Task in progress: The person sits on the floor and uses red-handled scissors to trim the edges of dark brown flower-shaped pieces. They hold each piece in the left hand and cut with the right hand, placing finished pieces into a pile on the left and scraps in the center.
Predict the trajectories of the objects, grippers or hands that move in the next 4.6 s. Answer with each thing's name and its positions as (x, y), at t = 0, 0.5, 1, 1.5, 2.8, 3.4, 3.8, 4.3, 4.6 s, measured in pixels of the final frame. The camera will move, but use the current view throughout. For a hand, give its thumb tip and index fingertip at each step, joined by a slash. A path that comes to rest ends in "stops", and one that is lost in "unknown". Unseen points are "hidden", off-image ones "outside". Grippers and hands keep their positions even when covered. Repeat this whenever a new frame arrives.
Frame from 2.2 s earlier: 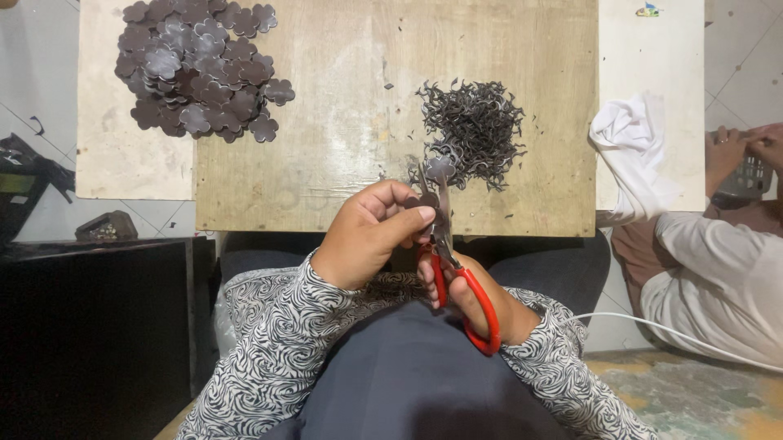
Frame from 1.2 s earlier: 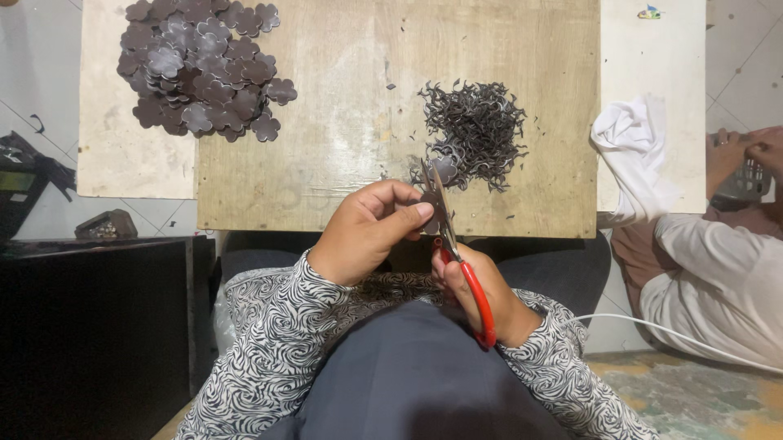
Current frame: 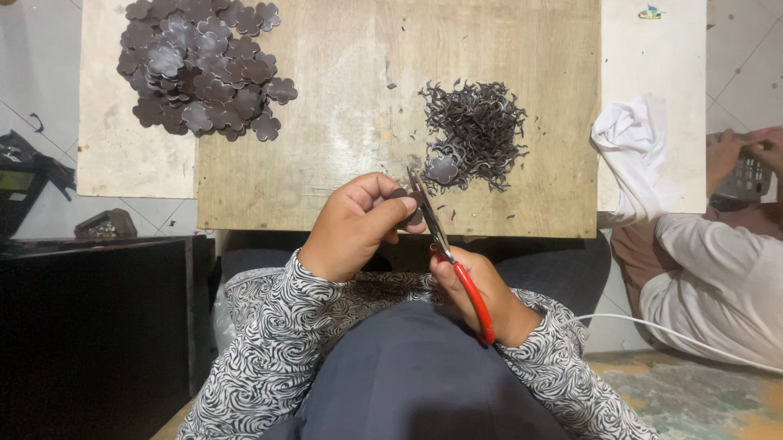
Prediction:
red-handled scissors: (442, 244) (439, 245) (437, 245) (463, 229) (496, 229) (525, 192) (579, 208) (558, 215) (569, 217)
dark brown flower-shaped piece: (405, 205) (395, 201) (394, 190) (387, 175) hidden hidden hidden hidden hidden
dark brown flower-shaped piece: (443, 169) (443, 169) (443, 169) (443, 169) (433, 169) (442, 191) (457, 233) (458, 250) (450, 247)
left hand: (406, 201)/(408, 204) (400, 196)/(402, 197) (396, 190)/(396, 192) (368, 174)/(389, 176) (440, 174)/(424, 156) (421, 193)/(426, 171) (422, 237)/(430, 241) (445, 264)/(455, 248) (440, 246)/(452, 233)
right hand: (439, 267)/(437, 282) (434, 266)/(437, 286) (431, 265)/(436, 284) (462, 243)/(456, 267) (484, 238)/(475, 253) (471, 212)/(482, 215) (480, 228)/(505, 222) (477, 244)/(497, 239) (479, 245)/(502, 240)

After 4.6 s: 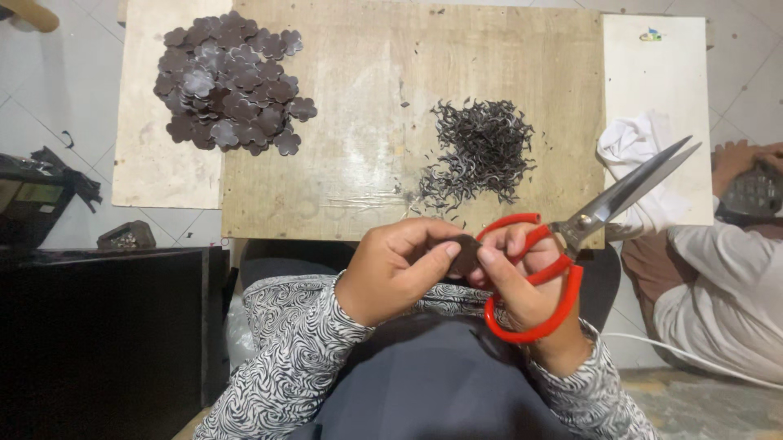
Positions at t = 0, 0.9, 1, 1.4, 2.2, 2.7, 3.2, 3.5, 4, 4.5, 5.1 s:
red-handled scissors: (576, 227) (463, 254) (462, 252) (461, 251) (462, 247) (460, 247) (457, 247) stops
dark brown flower-shaped piece: (461, 255) (421, 191) (426, 195) (435, 210) (437, 207) (430, 206) (425, 206) stops
left hand: (451, 254)/(463, 242) (426, 201)/(413, 171) (429, 207)/(415, 173) (437, 211)/(429, 204) (440, 209)/(430, 202) (435, 208)/(422, 202) (429, 207)/(418, 201) (425, 206)/(416, 199) (424, 207)/(419, 200) (430, 215)/(426, 204) (428, 214)/(423, 201)
right hand: (489, 254)/(512, 250) (440, 287)/(436, 269) (440, 280)/(436, 265) (454, 278)/(434, 266) (458, 266)/(443, 281) (463, 268)/(453, 287) (458, 271)/(452, 291) stops

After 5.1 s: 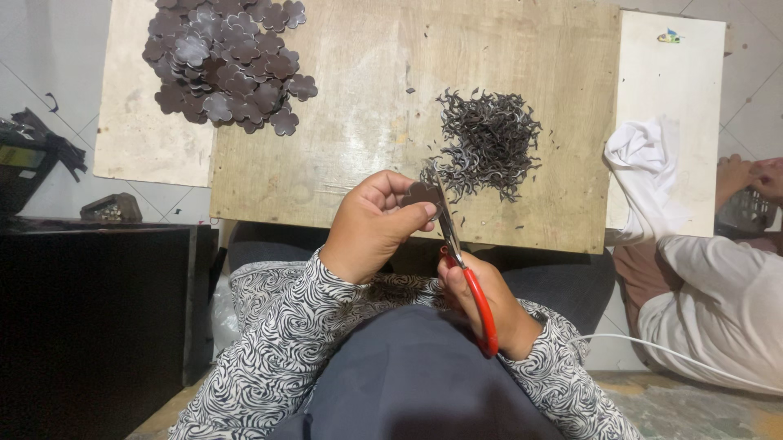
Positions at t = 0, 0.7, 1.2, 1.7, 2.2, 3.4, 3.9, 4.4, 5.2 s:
dark brown flower-shaped piece: (422, 200) (427, 194) (430, 196) (430, 196) (437, 206) (444, 217) (447, 216) (448, 212) (434, 209)
left hand: (427, 207)/(423, 194) (421, 202)/(412, 178) (425, 204)/(414, 179) (422, 202)/(411, 178) (430, 213)/(421, 195) (442, 217)/(443, 216) (442, 216)/(441, 217) (447, 214)/(446, 217) (430, 203)/(430, 209)
right hand: (452, 269)/(444, 285) (449, 272)/(443, 288) (454, 271)/(445, 286) (452, 269)/(443, 287) (450, 281)/(439, 288) (466, 279)/(435, 279) (465, 267)/(443, 277) (465, 261)/(450, 276) (459, 265)/(451, 283)

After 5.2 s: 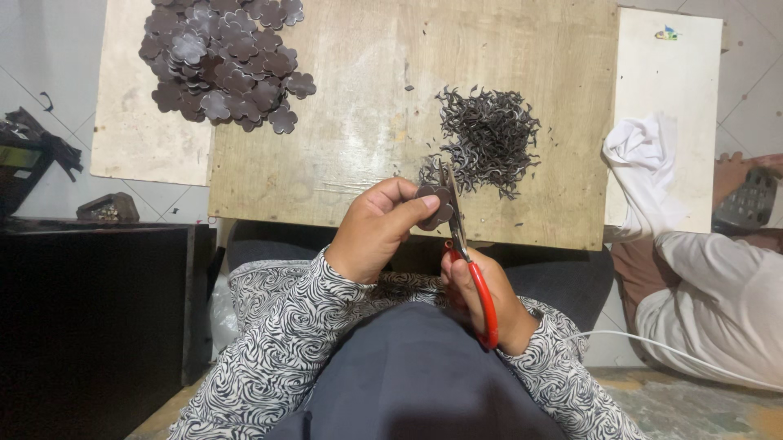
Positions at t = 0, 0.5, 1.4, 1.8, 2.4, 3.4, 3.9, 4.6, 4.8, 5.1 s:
dark brown flower-shaped piece: (433, 207) (420, 197) (423, 200) (419, 200) (418, 201) (417, 204) (416, 204) (431, 217) (430, 216) (439, 217)
left hand: (429, 200)/(430, 206) (421, 194)/(422, 193) (429, 201)/(423, 201) (423, 197)/(421, 196) (425, 207)/(421, 201) (424, 211)/(416, 188) (422, 211)/(410, 190) (435, 222)/(432, 215) (433, 219)/(431, 215) (440, 217)/(434, 217)
right hand: (459, 262)/(450, 280) (452, 263)/(446, 281) (457, 264)/(448, 282) (451, 265)/(444, 282) (452, 271)/(443, 286) (448, 278)/(442, 288) (451, 276)/(444, 289) (454, 282)/(436, 286) (458, 284)/(437, 289) (463, 280)/(435, 285)

